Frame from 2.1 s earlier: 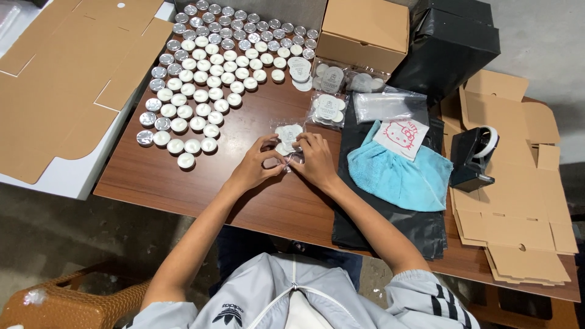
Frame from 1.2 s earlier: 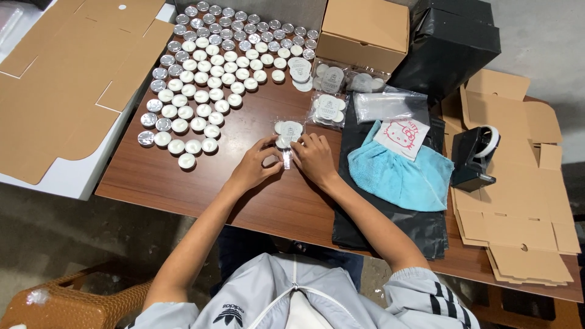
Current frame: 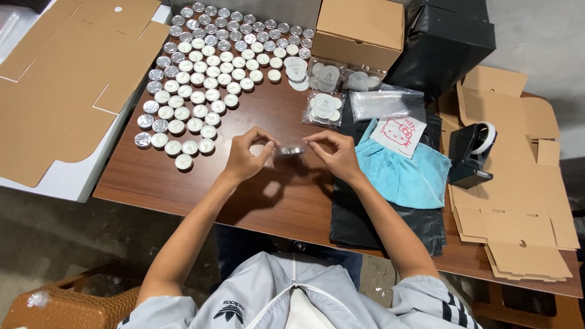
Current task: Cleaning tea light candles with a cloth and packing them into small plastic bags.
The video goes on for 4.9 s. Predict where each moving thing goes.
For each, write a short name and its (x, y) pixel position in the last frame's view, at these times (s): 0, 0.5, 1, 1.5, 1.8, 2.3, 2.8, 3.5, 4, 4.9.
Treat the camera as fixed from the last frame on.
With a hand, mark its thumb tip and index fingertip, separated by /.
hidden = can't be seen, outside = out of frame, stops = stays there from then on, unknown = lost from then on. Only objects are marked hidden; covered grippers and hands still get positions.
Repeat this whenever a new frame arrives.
clear bag of four tea lights with label: (291, 150) (300, 166) (298, 168) (300, 168) (306, 160) (313, 159) (312, 157) (311, 157) (311, 158) (304, 161)
piece of clear tape: hidden hidden hidden hidden hidden hidden hidden (487, 168) (484, 178) (390, 166)
left hand: (275, 144)/(274, 142) (289, 149)/(286, 137) (288, 169)/(292, 156) (290, 181)/(286, 162) (293, 171)/(291, 155) (297, 170)/(301, 156) (296, 167)/(300, 154) (297, 166)/(300, 153) (296, 166)/(299, 153) (290, 167)/(290, 158)
right hand: (308, 143)/(305, 139) (315, 143)/(312, 138) (305, 181)/(309, 160) (308, 181)/(310, 162) (316, 173)/(318, 154) (489, 170)/(491, 183) (487, 162)/(485, 167) (492, 169)/(485, 171) (484, 177)/(480, 180) (389, 165)/(390, 161)

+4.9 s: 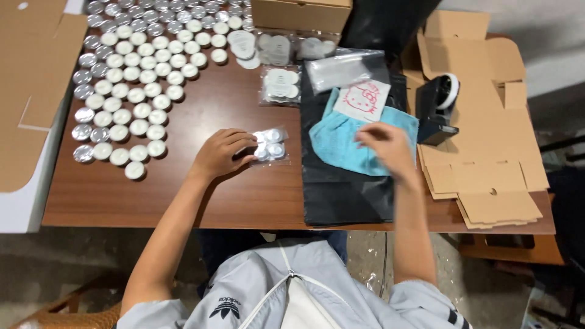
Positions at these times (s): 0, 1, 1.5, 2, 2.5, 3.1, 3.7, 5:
clear bag of four tea lights with label: (270, 145) (268, 146) (269, 145) (271, 146) (271, 147) (278, 127) (278, 120) (281, 121)
white tea light candle: (175, 92) (175, 92) (175, 92) (175, 92) (175, 92) (175, 92) (175, 92) (245, 154)
piece of clear tape: (358, 135) (273, 144) (270, 146) hidden hidden hidden hidden hidden
left hand: (257, 155)/(254, 145) (259, 157)/(260, 142) (258, 156)/(265, 143) (257, 154)/(263, 150) (260, 159)/(259, 149) (263, 139)/(265, 128) (247, 118)/(242, 111) (247, 153)/(244, 144)
right hand: (357, 134)/(357, 130) (275, 143)/(281, 133) (283, 142)/(281, 138) (291, 139)/(286, 126) (276, 144)/(279, 132) (288, 138)/(284, 128) (288, 140)/(284, 131) (354, 88)/(353, 79)

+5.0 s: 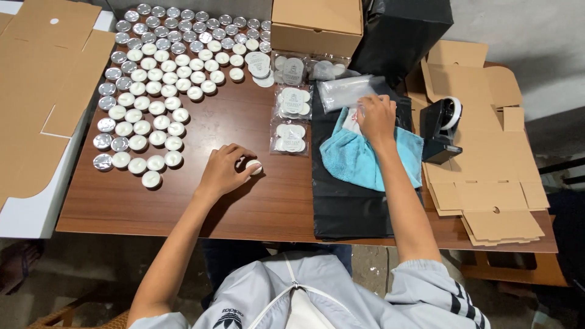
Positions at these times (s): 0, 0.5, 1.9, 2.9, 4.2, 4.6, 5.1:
white tea light candle: (254, 167) (254, 167) (258, 169) (258, 169) (348, 164) (349, 157) (344, 163)
white tea light candle: (180, 115) (180, 115) (238, 151) (245, 159) stops
small clear plastic bag: hidden hidden hidden hidden (353, 117) (236, 106) (218, 142)
left hand: (258, 166)/(254, 157) (257, 165)/(255, 156) (236, 162)/(238, 151) (249, 192)/(251, 141) (334, 119)/(329, 125) (222, 121)/(214, 117) (277, 147)/(278, 130)
right hand: (360, 111)/(360, 103) (362, 125)/(359, 111) (371, 139)/(369, 129) (281, 181)/(285, 161) (344, 171)/(350, 157) (344, 164)/(353, 152) (339, 172)/(345, 156)

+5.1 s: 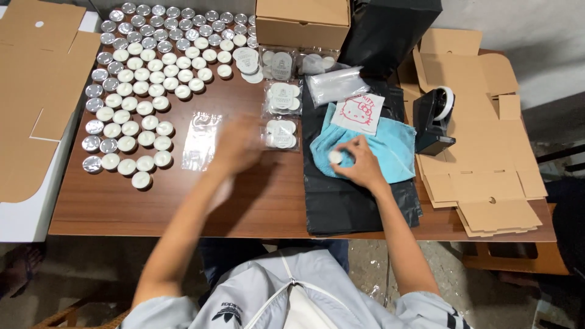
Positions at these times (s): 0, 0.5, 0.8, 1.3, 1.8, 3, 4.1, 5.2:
white tea light candle: (335, 157) (343, 146) (335, 157) (343, 157) (341, 154) (340, 152) stops
left hand: (265, 144)/(265, 126) (327, 163)/(331, 136) stops
right hand: (330, 167)/(336, 150) (337, 153)/(345, 140) (333, 163)/(337, 150) (340, 164)/(343, 149) (340, 154)/(342, 153) (339, 156)/(336, 142) (339, 155)/(337, 142) (341, 159)/(350, 134)

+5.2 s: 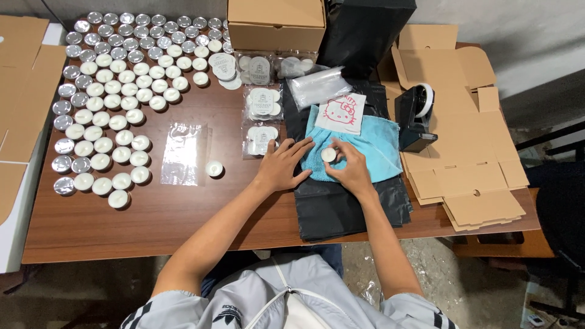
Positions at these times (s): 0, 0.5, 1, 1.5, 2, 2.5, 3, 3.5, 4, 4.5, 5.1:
white tea light candle: (328, 155) (325, 158) (330, 156) (326, 154) (329, 152) (327, 152) (327, 152) (328, 152) (288, 189) (281, 198) (285, 193)
small clear plastic bag: (185, 154) (185, 154) (185, 154) (185, 154) (185, 154) (185, 153) (226, 133) (265, 146) (275, 164) (280, 164) (275, 166)
left hand: (311, 169)/(313, 143) (310, 169)/(313, 143) (310, 169)/(312, 143) (310, 169)/(312, 144) (291, 169)/(296, 146) (183, 185)/(181, 179) (221, 144)/(221, 139) (255, 163)/(254, 159) (269, 183)/(265, 183) (266, 193)/(266, 181) (264, 185)/(260, 185)
right hand: (325, 163)/(332, 138) (325, 160)/(323, 147) (329, 164)/(333, 150) (324, 163)/(328, 148) (325, 159)/(331, 146) (324, 160)/(331, 146) (323, 160)/(332, 147) (323, 160)/(332, 146) (290, 200)/(284, 180) (282, 209)/(280, 192) (285, 203)/(283, 186)

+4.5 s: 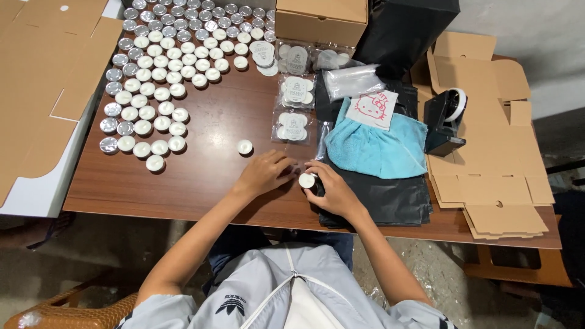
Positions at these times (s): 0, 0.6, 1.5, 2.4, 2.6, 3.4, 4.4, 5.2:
white tea light candle: (306, 180) (311, 176) (301, 177) (310, 162) (301, 155) stops
white tea light candle: (245, 146) (245, 146) (245, 146) (245, 146) (245, 146) (245, 146) (245, 146) (290, 175)
small clear plastic bag: (306, 151) (301, 152) (303, 151) (304, 162) (301, 161) (295, 167) stops
left hand: (289, 176)/(291, 164) (288, 169)/(284, 168) (295, 167)/(294, 164) (292, 175)/(293, 169) (291, 175)/(293, 169) (287, 194)/(286, 186) (286, 193)/(287, 186) (290, 189)/(287, 162)
right hand: (305, 191)/(305, 174) (309, 185)/(309, 169) (298, 186)/(303, 172) (308, 176)/(312, 179) (306, 182)/(310, 179) (299, 186)/(304, 190) (298, 161)/(315, 149) (296, 189)/(292, 166)

